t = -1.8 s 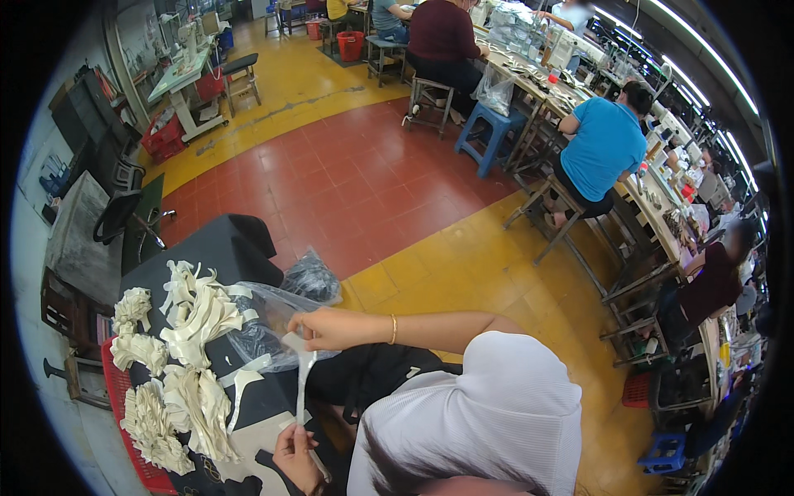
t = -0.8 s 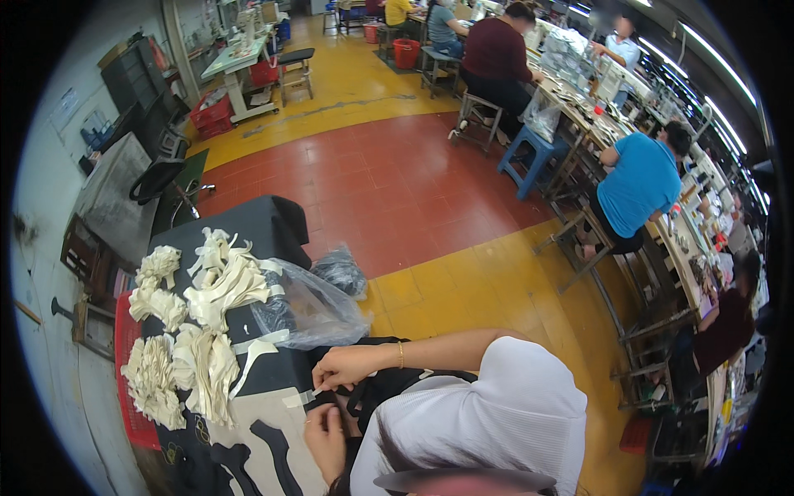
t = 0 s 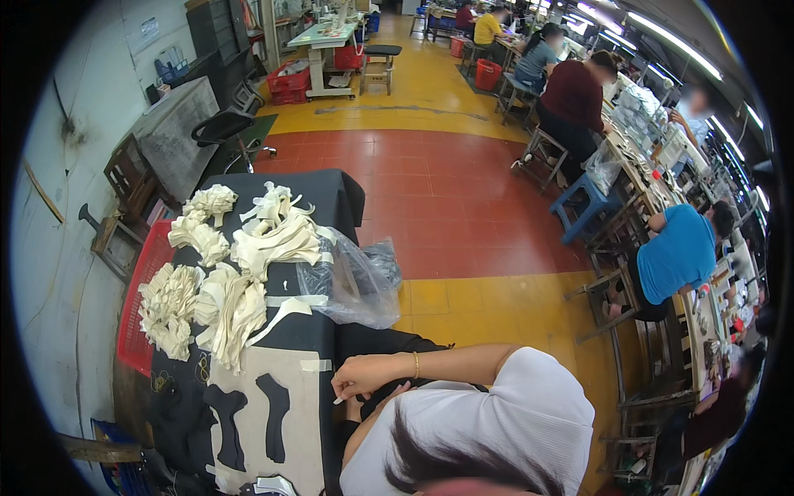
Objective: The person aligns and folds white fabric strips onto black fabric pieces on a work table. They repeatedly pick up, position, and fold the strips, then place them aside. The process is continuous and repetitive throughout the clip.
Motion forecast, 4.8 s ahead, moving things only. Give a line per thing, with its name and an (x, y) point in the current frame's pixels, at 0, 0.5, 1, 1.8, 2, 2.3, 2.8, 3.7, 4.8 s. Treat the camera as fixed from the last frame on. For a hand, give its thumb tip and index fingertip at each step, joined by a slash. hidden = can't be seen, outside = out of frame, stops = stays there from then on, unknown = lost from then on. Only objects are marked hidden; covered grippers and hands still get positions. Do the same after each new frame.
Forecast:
white fabric strip: (339, 399) (348, 400) (353, 403) (339, 439) (326, 451) (336, 441) (323, 436) (295, 382) (290, 440)
left hand: (386, 387)/(386, 380) (374, 389)/(373, 383) (343, 398)/(341, 395) (353, 403)/(351, 407) (348, 395)/(346, 401) (349, 395)/(346, 397) unknown
right hand: (345, 399)/(347, 397) (354, 403)/(353, 399) (357, 409)/(361, 402) (336, 437)/(337, 433) (325, 449)/(328, 446) (335, 440)/(337, 439) (324, 437)/(325, 436) (294, 384)/(299, 382) (283, 440)/(292, 435)

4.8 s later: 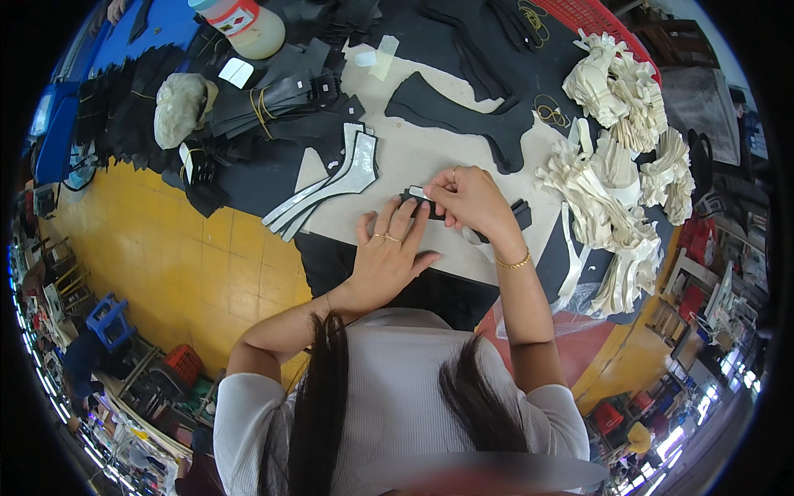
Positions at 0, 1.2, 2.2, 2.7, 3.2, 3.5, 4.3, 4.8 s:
white fabric strip: (424, 195) (484, 217) (490, 218) (497, 220) (511, 229) stops
left hand: (434, 255)/(424, 208) (430, 245)/(420, 191) (432, 244)/(441, 203) (461, 260)/(472, 224) (459, 260)/(479, 232) (463, 262)/(487, 240) stops
right hand: (429, 188)/(431, 200) (489, 223)/(495, 222) (486, 219)/(491, 220) (495, 227)/(516, 193) (510, 230)/(532, 196) (511, 228)/(533, 194) (514, 216)/(544, 193) (513, 207)/(529, 203)

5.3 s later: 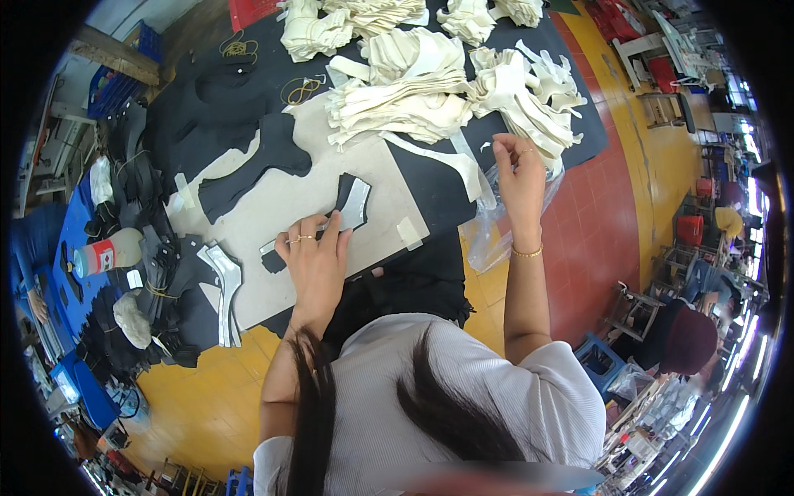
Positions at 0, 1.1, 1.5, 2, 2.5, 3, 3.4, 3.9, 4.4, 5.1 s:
white fabric strip: (341, 217) (220, 264) (220, 286) stops
curved black fabric piece: (340, 208) (230, 270) (226, 288) stops
white fabric strip: hidden hidden hidden hidden (390, 118) (376, 103) (376, 104) (381, 102) (346, 101) hidden
white fabric strip: hidden hidden hidden hidden (393, 117) (382, 103) (383, 104) (437, 85) (482, 68) (397, 89)
white fabric strip: hidden hidden hidden hidden (393, 119) (383, 105) (384, 106) (437, 87) (481, 72) (398, 90)
white fabric strip: hidden hidden hidden hidden (393, 119) (383, 105) (384, 106) (437, 87) (481, 72) (398, 90)
left hand: (346, 235)/(334, 213) (222, 282)/(210, 276) (282, 266)/(253, 238) (370, 232)/(355, 178) (389, 126)/(387, 116) (381, 111)/(390, 108) (383, 111)/(391, 111) (372, 104)/(381, 107) (358, 102)/(344, 109) (393, 96)/(392, 92)
right hand: (490, 149)/(491, 141) (442, 167)/(443, 161) (492, 123)/(496, 118) (410, 121)/(410, 107) (409, 125)/(409, 109) (399, 113)/(397, 102) (397, 110)/(396, 100) (449, 69)/(442, 70) (489, 73)/(478, 74) (407, 97)/(408, 90)

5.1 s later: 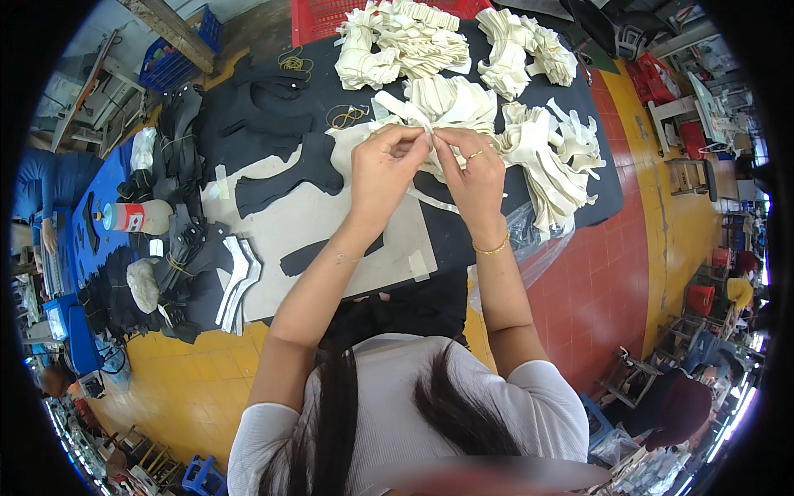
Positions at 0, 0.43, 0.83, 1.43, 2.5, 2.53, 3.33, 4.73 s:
white fabric strip: (429, 133) (434, 132) (439, 134) (360, 119) (434, 134) stops
white fabric strip: (431, 134) (435, 133) (441, 136) (565, 182) (447, 184) (446, 186) (377, 214) (314, 304)
white fabric strip: (431, 134) (435, 133) (441, 136) (565, 182) (447, 184) (446, 186) (377, 214) (314, 304)
left hand: (425, 139)/(425, 134) (431, 135)/(430, 135) (439, 140)/(437, 140) (316, 102)/(319, 101) (436, 185)/(445, 187) (433, 188)/(443, 189) (306, 152)/(331, 152) (300, 317)/(234, 225)
right hand: (437, 141)/(438, 135) (438, 136)/(442, 127) (448, 132)/(448, 125) (611, 166)/(601, 154) (455, 194)/(454, 168) (453, 195)/(453, 169) (450, 271)/(454, 270) (509, 259)/(516, 244)

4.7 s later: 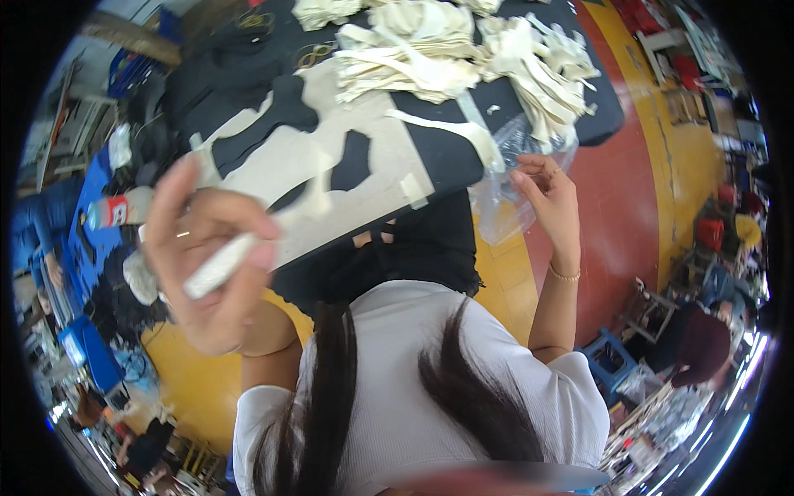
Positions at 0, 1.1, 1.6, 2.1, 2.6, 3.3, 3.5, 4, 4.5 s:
white fabric strip: (279, 226) (314, 195) (317, 196) (313, 196) (309, 201) (268, 186) (235, 182) (191, 163) (355, 104)
white fabric strip: (279, 226) (297, 199) (299, 201) (292, 202) (291, 203) (269, 186) (245, 181) (414, 176) (432, 193)
left hand: (266, 245)/(181, 154) (303, 244)/(285, 220) (317, 241)/(295, 216) (299, 236)/(269, 216) (283, 216)/(286, 208) (244, 191)/(248, 190) (183, 188)/(196, 191) (110, 214)/(113, 191) (258, 121)/(259, 122)
right hand: (511, 175)/(516, 159) (293, 197)/(310, 196) (295, 196)/(312, 197) (288, 196)/(305, 199) (295, 202)/(305, 203) (298, 213)/(296, 204) (313, 215)/(311, 207) (423, 179)/(417, 169) (435, 195)/(431, 189)

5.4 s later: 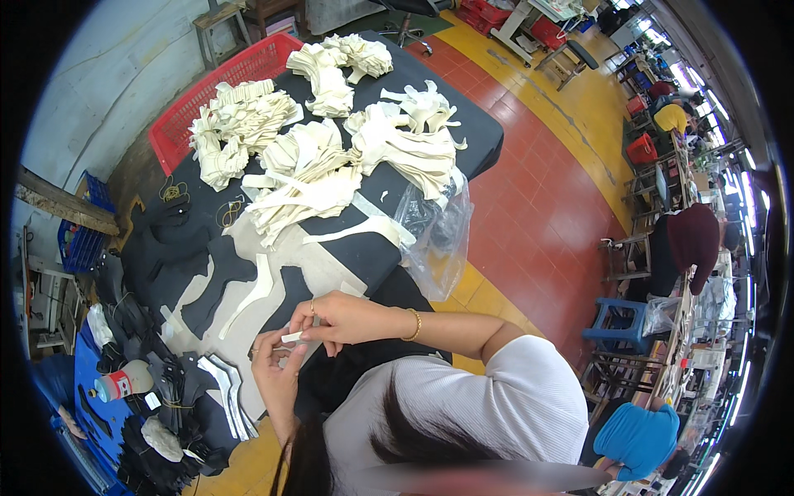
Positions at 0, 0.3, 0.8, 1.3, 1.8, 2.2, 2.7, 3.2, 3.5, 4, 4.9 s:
white fabric strip: (294, 337) (298, 342) (298, 345) (293, 330) (266, 333) (269, 337) (270, 334) (280, 318) (285, 318) (276, 320) (275, 324)
left hand: (300, 346)/(289, 334) (295, 343)/(294, 342) (286, 348)/(286, 351) (281, 353)/(280, 355) (301, 360)/(274, 348) stops
right hand: (306, 336)/(298, 333) (306, 343)/(302, 337) (308, 343)/(313, 341) (304, 325)/(307, 325) (264, 332)/(276, 327) (265, 334)/(279, 329) (267, 332)/(280, 326) (278, 311)/(286, 306) (290, 306)/(297, 301) (267, 327)/(277, 317) (271, 320)/(287, 313)

